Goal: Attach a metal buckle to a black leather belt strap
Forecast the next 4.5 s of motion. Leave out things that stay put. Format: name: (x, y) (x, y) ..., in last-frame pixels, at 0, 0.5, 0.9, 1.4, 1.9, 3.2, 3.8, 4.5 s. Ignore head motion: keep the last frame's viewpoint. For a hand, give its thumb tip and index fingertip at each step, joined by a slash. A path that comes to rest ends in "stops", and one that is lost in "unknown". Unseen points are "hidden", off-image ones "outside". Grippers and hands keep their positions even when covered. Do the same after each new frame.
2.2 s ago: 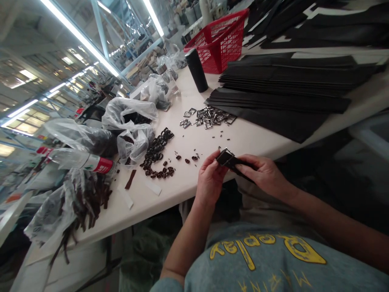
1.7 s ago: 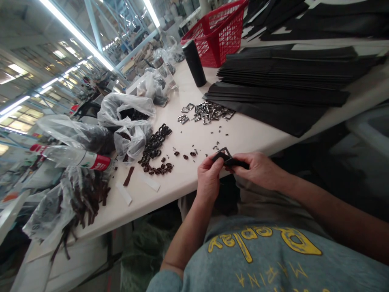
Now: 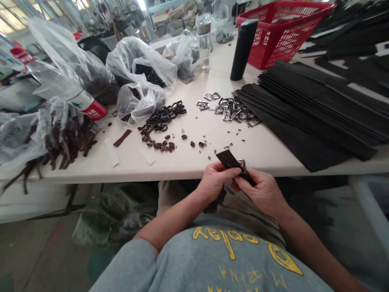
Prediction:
black leather strap: (238, 169) (242, 181) (241, 184) (244, 184) (245, 183) (236, 146) (247, 138) (268, 121)
left hand: (242, 170)/(241, 166) (241, 168)/(242, 164) (240, 167)/(242, 166) (240, 164)/(247, 155) (238, 165)/(256, 168) (228, 178)/(230, 181) (250, 174)/(247, 175) (265, 161)/(260, 161)
right hand: (234, 176)/(234, 182) (237, 177)/(234, 181) (235, 178)/(233, 181) (237, 174)/(237, 186) (241, 173)/(242, 184) (251, 159)/(245, 156) (247, 169)/(231, 161) (261, 146)/(247, 147)

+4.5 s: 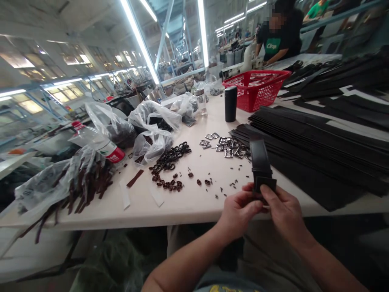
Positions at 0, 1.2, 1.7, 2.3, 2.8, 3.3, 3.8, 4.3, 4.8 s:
black leather strap: (261, 162) (259, 156) (246, 161) (238, 168) (238, 169) (235, 172) (235, 170) (233, 175) (231, 174)
black keeper loop: hidden (184, 147) (222, 171) (236, 184) (242, 186) (240, 189) (240, 185) (239, 192) (241, 194)
left hand: (267, 204)/(265, 201) (187, 153)/(189, 151) (225, 175)/(218, 178) (243, 188)/(233, 191) (242, 186)/(239, 186) (244, 191)/(241, 186) (244, 185)/(242, 182) (238, 193)/(241, 190) (241, 198)/(242, 191)
right hand: (260, 186)/(250, 186) (258, 178)/(255, 179) (246, 185)/(245, 193) (242, 192)/(240, 197) (243, 193)/(243, 201) (241, 197)/(241, 203) (239, 197)/(241, 202) (241, 199)/(242, 206) (245, 202)/(246, 209)

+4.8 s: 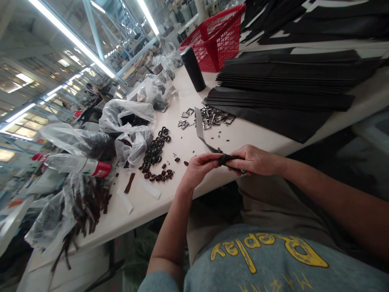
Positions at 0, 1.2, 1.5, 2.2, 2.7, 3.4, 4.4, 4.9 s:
black leather strap: (208, 145) (213, 145) (214, 146) (216, 137) (219, 136) (203, 145) (211, 147) outside
metal buckle: hidden hidden hidden (241, 159) (240, 166) (234, 178) hidden hidden
black keeper loop: (222, 160) (223, 163) (226, 162) (229, 158) (233, 152) (223, 163) hidden hidden
left hand: (222, 163)/(223, 156) (221, 161)/(227, 158) (225, 161)/(226, 160) (227, 160)/(232, 156) (225, 152)/(220, 151) (216, 153)/(222, 151) (230, 167)/(230, 153) unknown
right hand: (226, 166)/(231, 171) (229, 167)/(230, 168) (229, 166)/(230, 167) (228, 166)/(230, 164) (232, 157)/(231, 163) (220, 168)/(229, 174) (235, 166)/(239, 170) outside

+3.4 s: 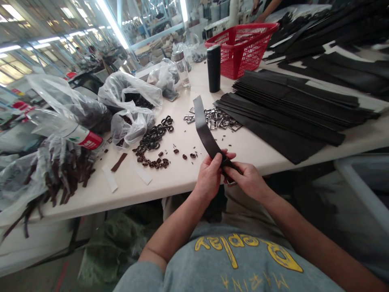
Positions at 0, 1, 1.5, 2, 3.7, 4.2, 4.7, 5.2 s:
black leather strap: (210, 142) (218, 145) outside (388, 64) hidden hidden hidden hidden
left hand: (222, 152)/(226, 152) (231, 168)/(233, 156) unknown
right hand: (221, 167)/(225, 175) (238, 167)/(239, 173) outside (326, 118)/(350, 101) unknown

